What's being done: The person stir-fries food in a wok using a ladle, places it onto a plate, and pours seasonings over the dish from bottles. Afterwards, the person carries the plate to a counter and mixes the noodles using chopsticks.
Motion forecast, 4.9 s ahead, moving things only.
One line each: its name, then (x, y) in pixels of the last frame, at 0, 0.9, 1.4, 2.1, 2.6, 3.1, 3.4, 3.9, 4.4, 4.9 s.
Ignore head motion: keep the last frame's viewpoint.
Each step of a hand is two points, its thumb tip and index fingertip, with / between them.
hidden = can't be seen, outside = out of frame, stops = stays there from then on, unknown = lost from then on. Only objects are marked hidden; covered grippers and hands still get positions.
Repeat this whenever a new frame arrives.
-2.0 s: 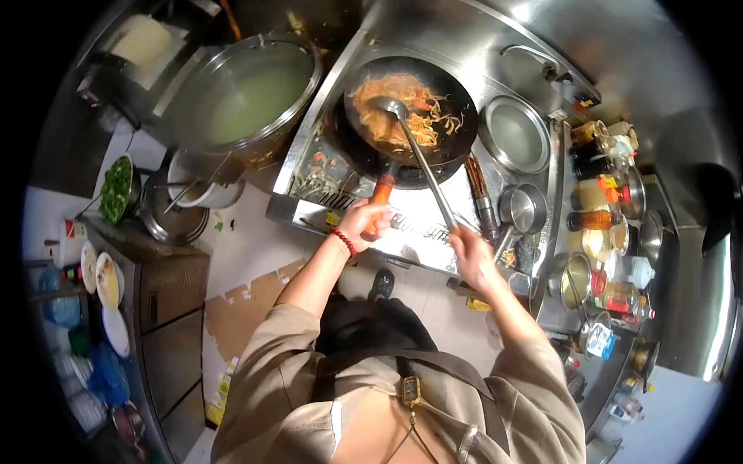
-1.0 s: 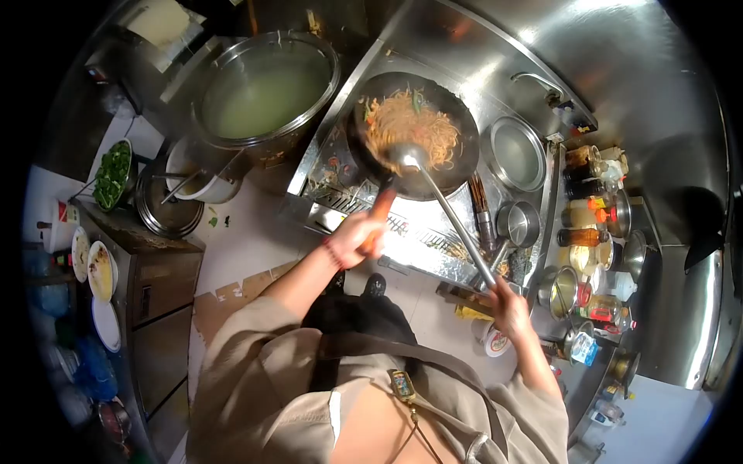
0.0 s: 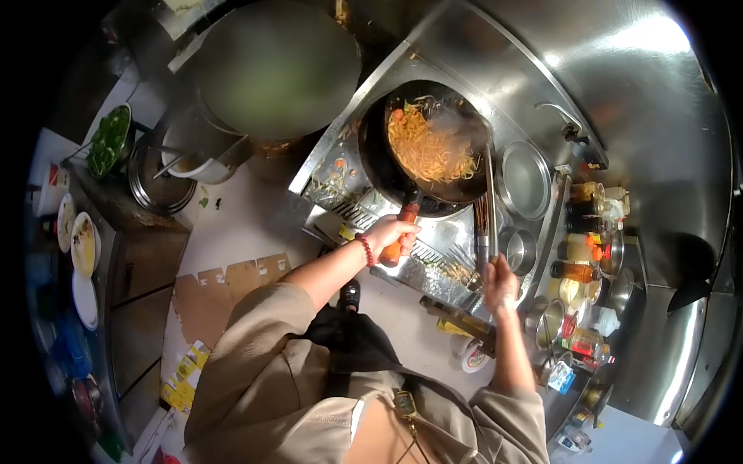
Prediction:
black wok with wooden handle: (437, 142) (108, 369) (69, 384) (62, 354) (61, 349) (58, 346) (57, 346) (54, 345) hidden hidden
long steel ladle with wooden grip: (491, 203) (169, 330) (77, 332) (62, 294) (56, 289) (60, 282) (60, 282) (62, 277) (74, 294) (72, 284)
stir-fried noodles: (432, 144) (117, 357) (75, 369) (69, 327) (73, 316) (74, 309) (77, 306) (82, 300) stops
left hand: (419, 229)/(411, 230) (195, 424)/(181, 404) (111, 399)/(110, 397) (91, 356)/(90, 357) (92, 356)/(89, 353) (88, 350)/(87, 350) (87, 350)/(86, 350) (87, 352)/(85, 351) (83, 353)/(81, 352) (84, 357)/(81, 356)
right hand: (489, 267)/(493, 258) (199, 357)/(200, 354) (75, 327)/(81, 332) (61, 290)/(59, 286) (56, 276)/(52, 272) (57, 271)/(51, 270) (59, 268)/(53, 267) (67, 262)/(60, 261) (83, 269)/(73, 271) (77, 259)/(66, 263)

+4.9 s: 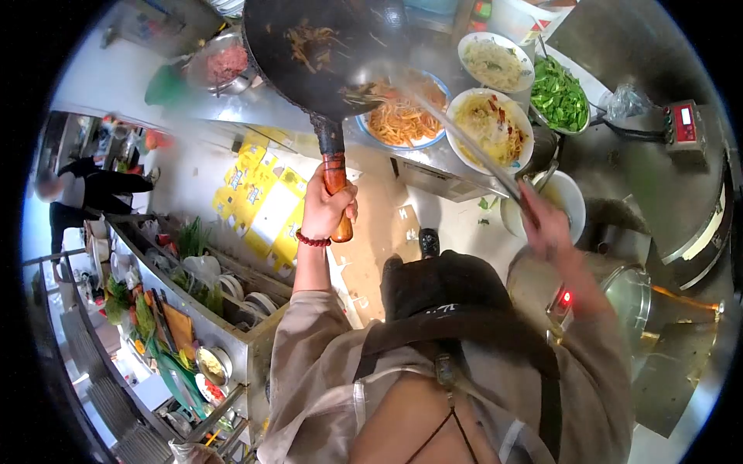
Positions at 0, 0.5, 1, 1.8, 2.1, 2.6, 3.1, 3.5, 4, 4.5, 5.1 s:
black wok with wooden handle: (325, 44) (316, 39) (315, 35) (268, 34) (443, 149) (544, 442) (540, 452) (545, 446) stops
long steel ladle with wooden grip: (462, 139) (473, 133) (477, 151) (440, 171) (461, 299) (504, 453) (516, 461) (524, 451) stops
left hand: (352, 190)/(345, 171) (346, 185)/(339, 174) (348, 173)/(341, 159) (280, 211)/(276, 193) (324, 348)/(340, 320) outside outside outside outside outside outside/(507, 463)
right hand: (527, 213)/(523, 181) (536, 212)/(533, 178) (537, 245)/(536, 213) (444, 314)/(461, 288) (449, 437)/(455, 410) outside outside outside outside outside outside

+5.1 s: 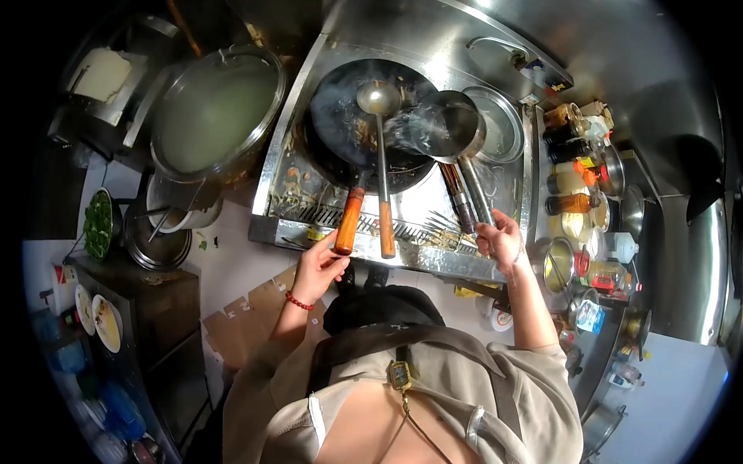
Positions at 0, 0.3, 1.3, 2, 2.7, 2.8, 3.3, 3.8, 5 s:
long steel ladle with wooden grip: (382, 165) (382, 165) (361, 166) (368, 173) (271, 208) (277, 217) (285, 214) stops
steel water scoop with long handle: (455, 137) (445, 124) (489, 122) stops
bamboo wok brush: (457, 197) (457, 197) (460, 188) (407, 137) (386, 135) (404, 146) (384, 113) (405, 154) (386, 137)
left hand: (345, 260)/(336, 233) (332, 279)/(327, 261) (371, 220)/(372, 209) (365, 227)/(377, 219) (302, 301)/(289, 279) (312, 304)/(302, 282) (334, 245)/(327, 233) (364, 244)/(346, 221) (352, 240)/(336, 210)
right hand: (481, 227)/(480, 222) (483, 218)/(490, 194) (465, 220)/(475, 205) (422, 150)/(421, 131) (394, 148)/(393, 128) (415, 158)/(407, 138) (391, 125)/(389, 111) (421, 156)/(415, 154) (397, 146)/(387, 127)

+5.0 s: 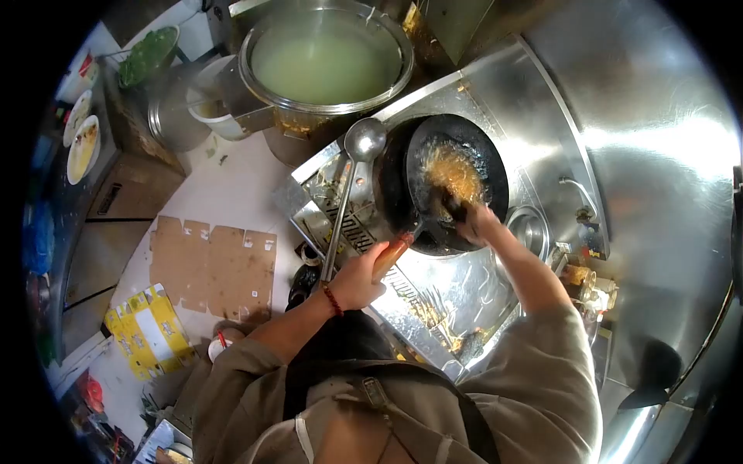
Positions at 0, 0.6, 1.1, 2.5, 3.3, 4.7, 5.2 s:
bamboo wok brush: (453, 205) (455, 232) (466, 214) (483, 220) (466, 235) (486, 193) (436, 191)
right hand: (460, 222)/(463, 200) (466, 243)/(468, 234) (472, 219)/(475, 220) (493, 238)/(492, 226) (481, 255)/(480, 239) (481, 205)/(477, 190) (441, 203)/(439, 189)

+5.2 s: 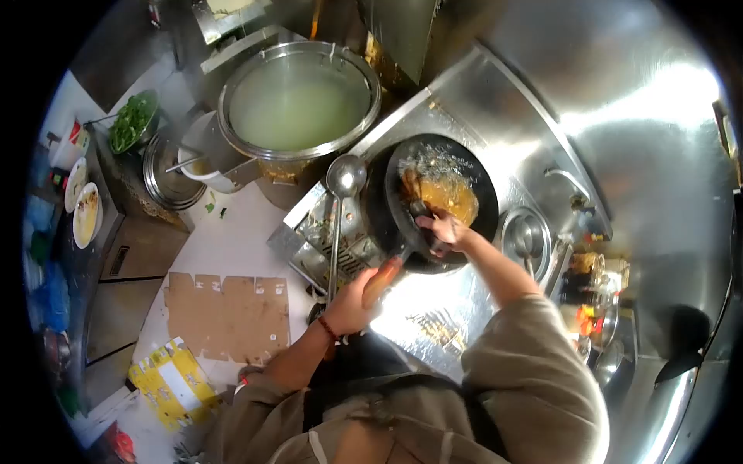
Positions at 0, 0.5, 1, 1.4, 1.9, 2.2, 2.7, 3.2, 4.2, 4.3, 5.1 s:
black wok with wooden handle: (441, 197) (436, 203) (438, 202) (443, 196) (451, 198) (450, 198) (470, 213) (497, 224) (509, 254) (507, 255) (453, 211)
bamboo wok brush: (420, 212) (485, 201) (488, 206) (440, 231) (417, 181) (508, 236) (495, 272) (442, 230) (460, 272) (430, 300) (493, 324)
left hand: (380, 303)/(380, 270) (374, 303)/(378, 271) (374, 301)/(375, 267) (375, 301)/(378, 265) (376, 303)/(379, 265) (381, 293)/(393, 275) (425, 323)/(421, 314) (424, 334)/(431, 308) (407, 323)/(421, 307) (403, 326)/(413, 310) (407, 301)/(403, 292)
right hand: (427, 223)/(423, 209) (498, 224)/(492, 207) (500, 226)/(486, 208) (446, 244)/(447, 220) (427, 170)/(418, 177) (512, 250)/(502, 229) (522, 301)/(521, 278) (480, 271)/(470, 255) (484, 321)/(481, 304) (457, 333)/(455, 321) (335, 344)/(354, 324)

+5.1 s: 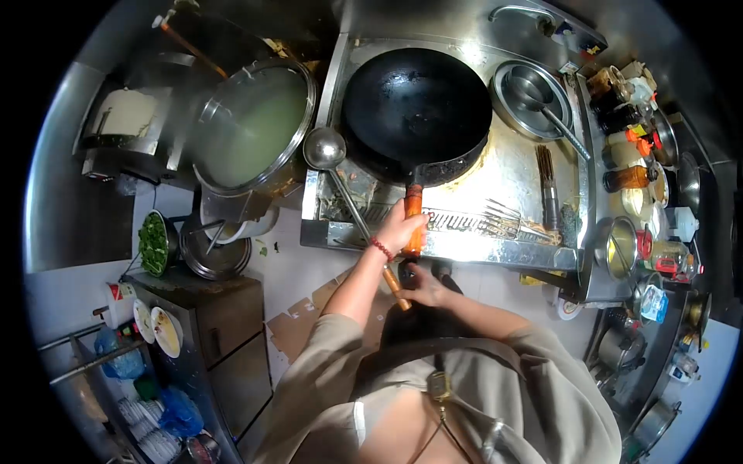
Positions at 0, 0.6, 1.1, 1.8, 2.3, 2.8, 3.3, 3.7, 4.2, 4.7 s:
black wok with wooden handle: (418, 109) (413, 107) (423, 89) (475, 94) (437, 106) (409, 109) (414, 105) (410, 100) stops
long steel ladle with wooden grip: (358, 217) (381, 214) (704, 203) (686, 166) (690, 170) (692, 192) (648, 179) (562, 164) (399, 201) (205, 239)
left hand: (427, 215)/(421, 209) (359, 230)/(375, 229) (497, 212)/(491, 211) (538, 238)/(536, 221) (503, 225)/(496, 222) (441, 212)/(435, 211) (416, 259)/(419, 262) (385, 335)/(393, 329) (259, 353)/(258, 348) (185, 266)/(186, 263)
right hand: (400, 293)/(410, 264) (473, 312)/(467, 298) (692, 258)/(692, 253) (682, 173)/(681, 176) (689, 177)/(692, 181) (700, 206)/(699, 204) (693, 238)/(688, 230) (599, 218)/(590, 204) (461, 246)/(457, 221) (192, 216)/(201, 210)

